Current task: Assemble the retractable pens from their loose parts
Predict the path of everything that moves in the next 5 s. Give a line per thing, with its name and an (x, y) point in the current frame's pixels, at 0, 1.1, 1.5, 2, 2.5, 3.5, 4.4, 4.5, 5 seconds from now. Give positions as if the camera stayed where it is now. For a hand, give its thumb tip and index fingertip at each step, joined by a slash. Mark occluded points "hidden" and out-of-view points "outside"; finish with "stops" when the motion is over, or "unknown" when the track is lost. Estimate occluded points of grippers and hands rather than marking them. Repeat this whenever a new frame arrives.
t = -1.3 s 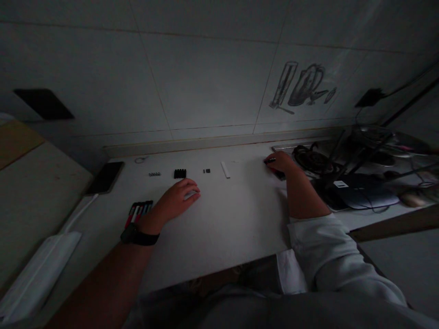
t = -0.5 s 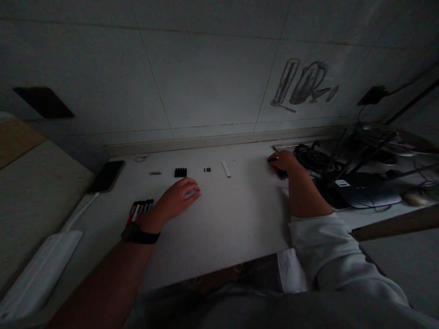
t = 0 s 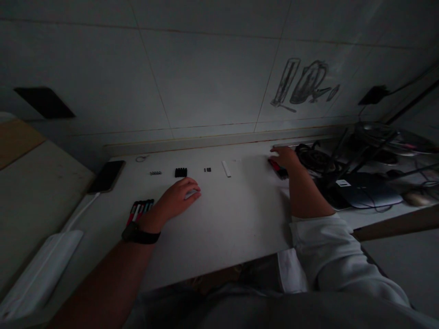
blue pen barrel: (150, 207) (150, 207) (150, 207) (150, 207) (162, 210) (197, 185) (199, 192) (200, 193) (197, 190)
left hand: (200, 193)/(201, 192) (193, 187)/(194, 184) (150, 172)/(149, 170) (152, 203)/(152, 193) (168, 205)/(163, 204) (201, 190)/(198, 179) (201, 191)/(199, 191) (202, 193)/(200, 193) (199, 192)/(199, 189)
right hand: (271, 157)/(271, 152) (210, 197)/(208, 196) (211, 197)/(207, 196) (211, 197)/(207, 196) (212, 197)/(207, 196) (210, 187)/(207, 185) (239, 158)/(236, 153) (242, 158)/(240, 152) (243, 161)/(240, 157)

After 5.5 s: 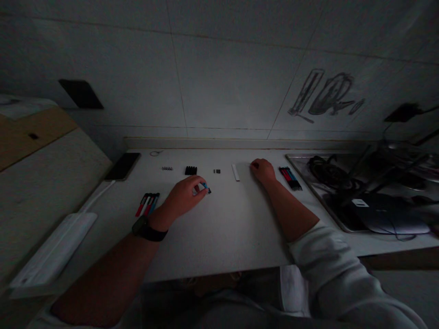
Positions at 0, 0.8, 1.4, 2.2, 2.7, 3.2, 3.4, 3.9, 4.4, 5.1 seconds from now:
blue pen barrel: (206, 187) (206, 187) (209, 190) (224, 180) (227, 211) (231, 209) stops
left hand: (206, 190)/(206, 187) (208, 191)/(209, 188) (210, 195)/(211, 191) (203, 183)/(203, 176) (173, 168)/(173, 162) (171, 175)/(169, 164) (173, 176)/(171, 166) (171, 178)/(172, 177) (189, 180)/(190, 179) (187, 178)/(188, 177)
right hand: (252, 166)/(252, 165) (226, 177)/(224, 177) (218, 188)/(215, 188) (224, 178)/(223, 175) (224, 197)/(223, 197) (224, 196)/(224, 197) (223, 192)/(223, 193) (225, 187)/(222, 188) (211, 176)/(206, 173) (203, 171)/(200, 171)

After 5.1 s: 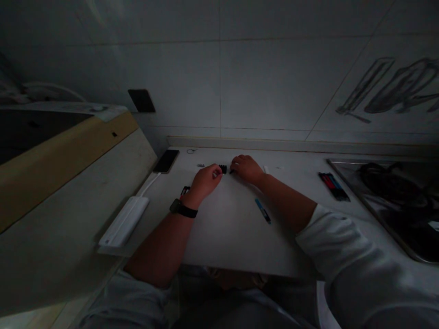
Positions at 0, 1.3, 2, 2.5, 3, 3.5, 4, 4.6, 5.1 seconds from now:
black pen grip section: (230, 170) (248, 181) (250, 182) (248, 183) stops
left hand: (221, 175)/(222, 175) (239, 184)/(237, 182) stops
right hand: (234, 170)/(232, 170) (250, 183)/(249, 180) (250, 184)/(247, 182) (247, 187)/(246, 181) (248, 186)/(246, 181) (249, 188)/(248, 182) stops

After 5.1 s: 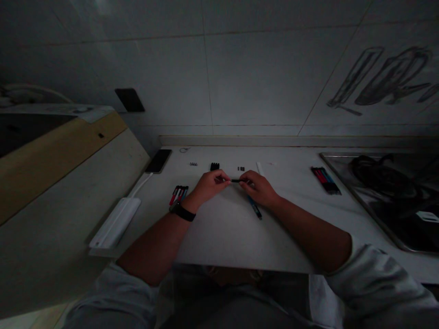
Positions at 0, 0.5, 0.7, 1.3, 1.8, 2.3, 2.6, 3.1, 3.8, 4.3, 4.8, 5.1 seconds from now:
white ink refill: hidden hidden hidden hidden hidden hidden hidden hidden hidden (262, 173) (264, 174) (267, 180)
right hand: (241, 184)/(240, 183) (239, 188)/(236, 184) (247, 175)/(244, 170) (251, 175)/(246, 170) (253, 173)/(251, 175) (244, 177)/(242, 174) (243, 177)/(242, 173) (242, 179)/(243, 174) (250, 173)/(248, 168) (270, 174)/(264, 171) (270, 178)/(266, 177) (273, 183)/(271, 184)

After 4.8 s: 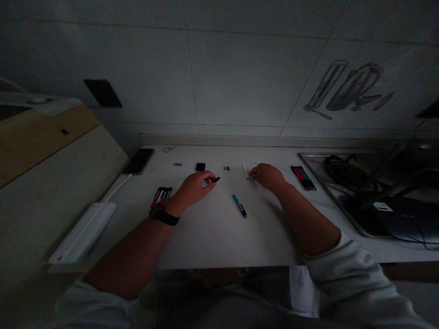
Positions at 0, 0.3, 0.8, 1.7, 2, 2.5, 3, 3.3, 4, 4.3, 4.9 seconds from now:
blue pen barrel: (239, 206) (239, 206) (239, 206) (239, 206) (239, 206) (239, 206) (239, 206) (239, 206) (234, 176) (237, 171) (237, 174)
white ink refill: (249, 174) (252, 179) (234, 182) (229, 182) (232, 185) (228, 176) (229, 180) (221, 170) (221, 169) (223, 170) (223, 175)
left hand: (215, 184)/(215, 180) (215, 185)/(215, 181) (215, 183)/(215, 181) (215, 185)/(217, 183) (217, 188)/(220, 186) (214, 180)/(214, 179) (215, 184)/(216, 182) (209, 178)/(209, 174) stops
right hand: (255, 177)/(251, 176) (257, 182)/(255, 183) (235, 184)/(230, 183) (231, 182)/(227, 183) (228, 186)/(223, 182) (236, 178)/(234, 177) (231, 181)/(228, 173) (232, 197)/(240, 195) (235, 175)/(233, 178) (238, 174)/(235, 173) (237, 176)/(233, 174)

